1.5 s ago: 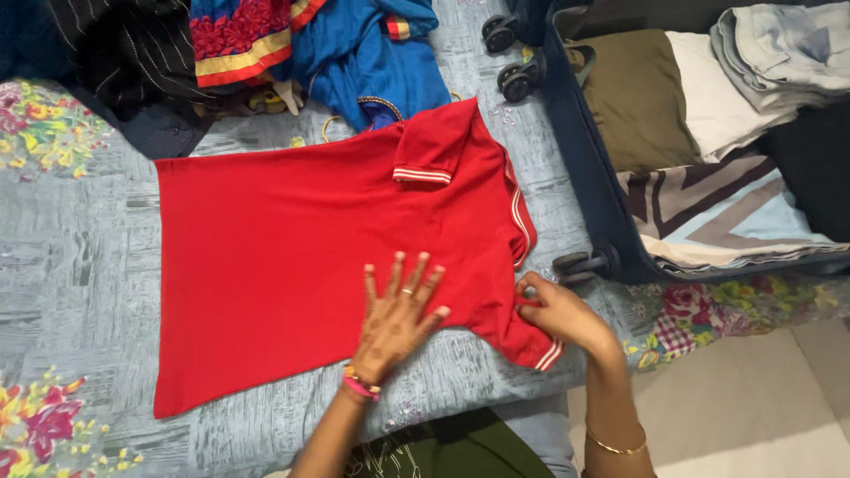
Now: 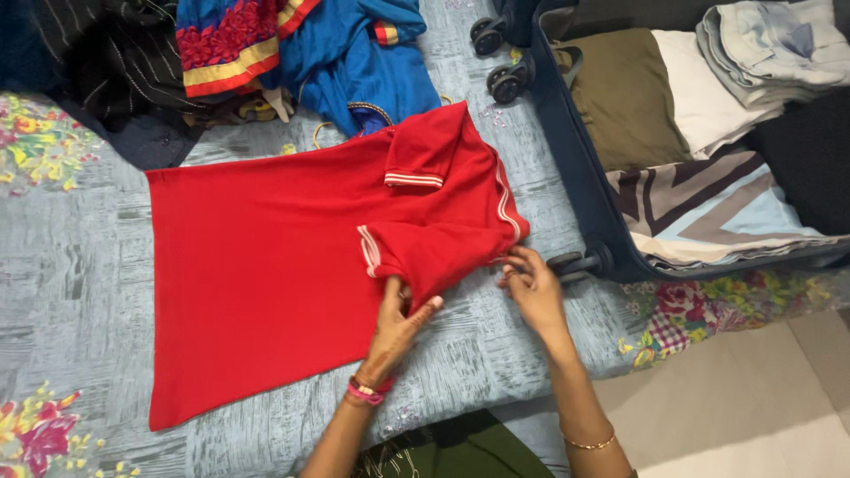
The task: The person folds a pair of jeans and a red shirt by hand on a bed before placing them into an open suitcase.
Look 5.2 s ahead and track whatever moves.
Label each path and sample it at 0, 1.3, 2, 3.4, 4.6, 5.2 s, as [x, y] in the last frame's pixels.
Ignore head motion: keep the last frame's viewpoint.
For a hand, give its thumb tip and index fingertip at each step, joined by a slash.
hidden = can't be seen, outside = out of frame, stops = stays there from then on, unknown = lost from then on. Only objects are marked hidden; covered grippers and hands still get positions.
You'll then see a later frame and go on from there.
left hand: [439, 298]/[423, 270] [464, 367]/[484, 349] [501, 418]/[504, 369] [509, 437]/[520, 407] [385, 322]/[375, 293] [282, 363]/[266, 346]
right hand: [506, 267]/[512, 246] [563, 336]/[557, 337] [531, 431]/[534, 376] [551, 418]/[531, 385] [489, 193]/[472, 185] [487, 194]/[479, 194]

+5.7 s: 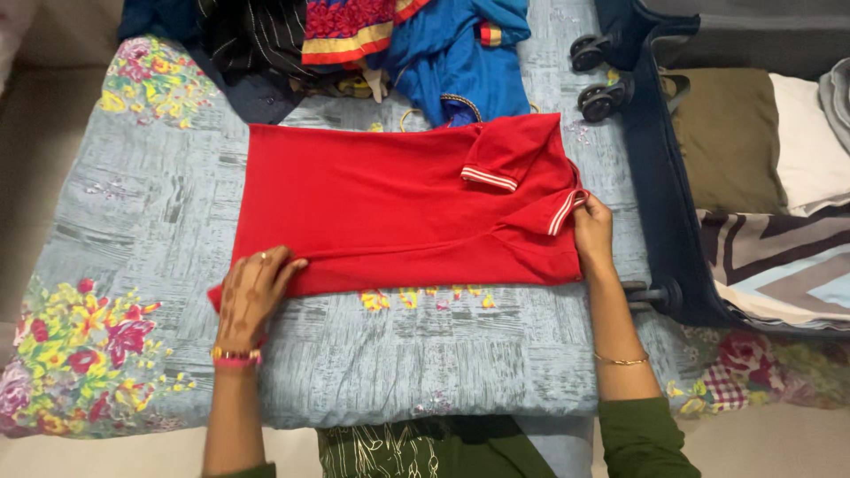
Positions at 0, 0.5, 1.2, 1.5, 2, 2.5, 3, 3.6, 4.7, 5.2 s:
left hand: [299, 269]/[286, 256] [298, 248]/[272, 249] [267, 249]/[242, 235] [307, 251]/[282, 225] [325, 242]/[286, 212] [340, 157]/[302, 133] [341, 161]/[309, 137] [398, 184]/[386, 151] [518, 200]/[537, 181] [497, 168]/[496, 138]
right hand: [574, 198]/[562, 195] [578, 193]/[575, 213] [495, 250]/[499, 230] [456, 257]/[499, 212] [483, 214]/[502, 210] [501, 166]/[505, 142] [557, 150]/[570, 115] [528, 156]/[524, 135] [559, 187]/[551, 163] [554, 158]/[559, 147]

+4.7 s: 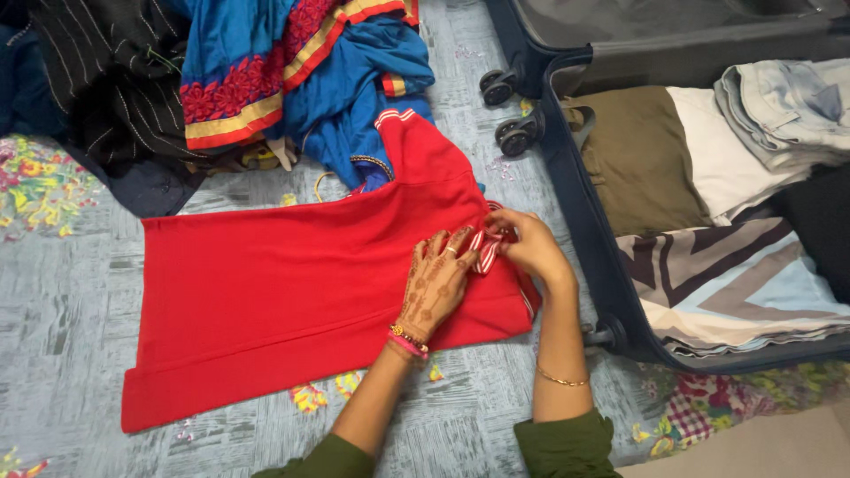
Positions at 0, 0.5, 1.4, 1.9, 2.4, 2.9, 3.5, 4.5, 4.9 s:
red polo shirt: [332, 292] [330, 295] [335, 296] [338, 297] [335, 293] [328, 290] [328, 293] [331, 316] [332, 315]
left hand: [460, 270]/[475, 249] [433, 240]/[425, 211] [440, 253]/[437, 224] [422, 272]/[407, 236] [261, 263]/[222, 239] [217, 263]/[197, 206] [164, 267]/[155, 255] [159, 336]/[173, 317] [176, 337]/[165, 303]
right hand: [500, 245]/[488, 222] [489, 220]/[492, 208] [446, 270]/[461, 226] [440, 264]/[463, 230] [456, 225]/[461, 211] [434, 133]/[444, 122] [468, 136]/[467, 117] [507, 308]/[501, 293] [505, 317]/[490, 304]

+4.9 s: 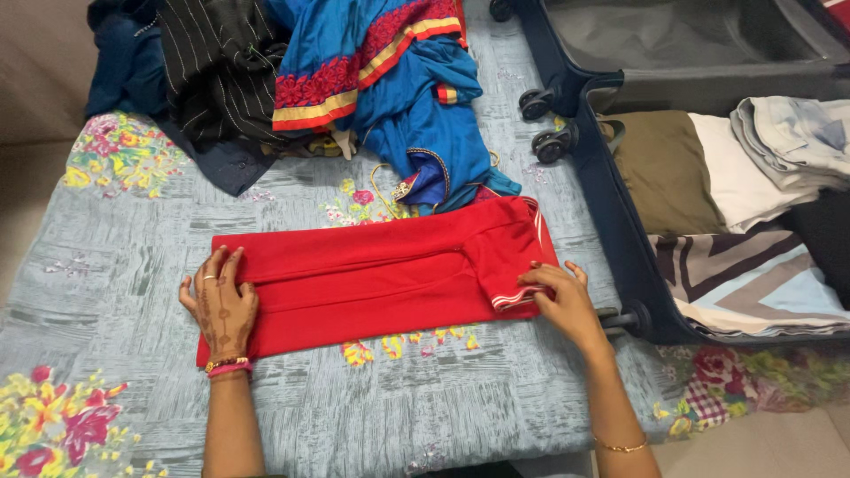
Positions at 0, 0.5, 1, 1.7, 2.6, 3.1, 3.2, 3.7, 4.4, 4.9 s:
left hand: [245, 285]/[241, 254] [247, 276]/[241, 245] [348, 257]/[323, 227] [483, 227]/[475, 198] [503, 234]/[496, 197] [503, 234]/[497, 196] [502, 234]/[496, 197] [454, 223]/[445, 223] [453, 243]/[476, 208] [477, 264]/[493, 217]
right hand: [536, 294]/[522, 282] [512, 284]/[510, 259] [463, 244]/[486, 206] [521, 204]/[527, 204] [523, 208]/[519, 189] [543, 196]/[542, 184] [555, 198]/[550, 184] [517, 217]/[528, 212] [514, 201]/[517, 194] [548, 204]/[548, 198]

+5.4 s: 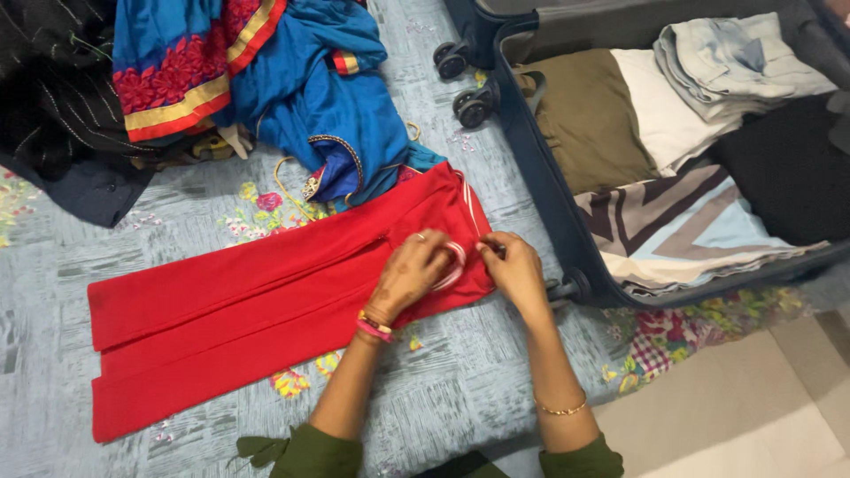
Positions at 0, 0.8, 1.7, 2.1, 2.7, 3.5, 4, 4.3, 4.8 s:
left hand: [444, 254]/[444, 242] [421, 227]/[432, 221] [457, 248]/[475, 238] [459, 251]/[477, 239] [444, 253]/[437, 229] [417, 216]/[415, 206] [415, 219]/[415, 205] [388, 210]/[390, 192] [447, 245]/[449, 218]
right hand: [481, 246]/[485, 239] [478, 252]/[471, 230] [494, 287]/[503, 285] [496, 285]/[509, 289] [493, 276]/[504, 264] [455, 187]/[446, 176] [464, 250]/[457, 223] [464, 257]/[453, 238] [422, 253]/[423, 218]

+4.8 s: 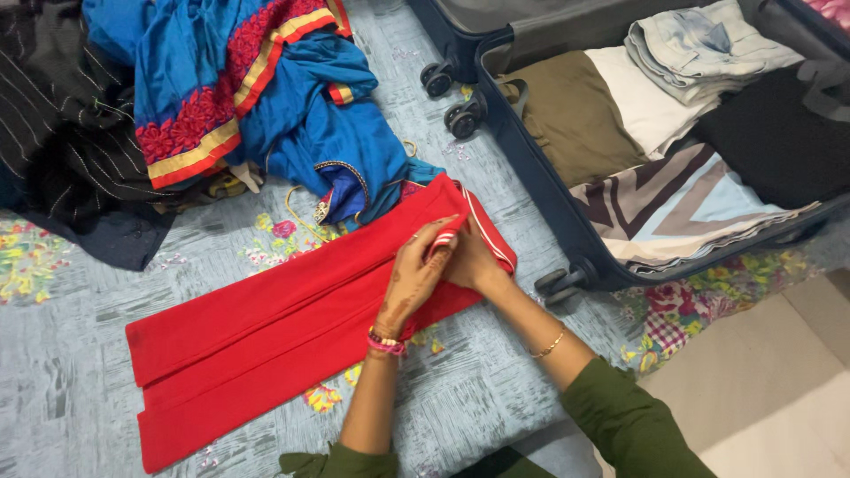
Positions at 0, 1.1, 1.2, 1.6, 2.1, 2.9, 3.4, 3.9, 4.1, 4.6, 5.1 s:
red polo shirt: [328, 311] [328, 311] [325, 311] [319, 320] [324, 317] [328, 321] [339, 311] [382, 289] [390, 285] stops
left hand: [453, 243]/[452, 219] [427, 242]/[420, 213] [421, 244]/[414, 213] [404, 244]/[387, 214] [364, 273]/[352, 241] [150, 363]/[86, 393] [159, 351]/[140, 357] [333, 277]/[311, 263] [371, 270]/[348, 254] [383, 268]/[358, 241] [320, 307]/[272, 298]
right hand: [431, 259]/[429, 227] [462, 279]/[448, 255] [459, 278]/[438, 245] [404, 240]/[416, 196] [398, 255]/[414, 206] stops

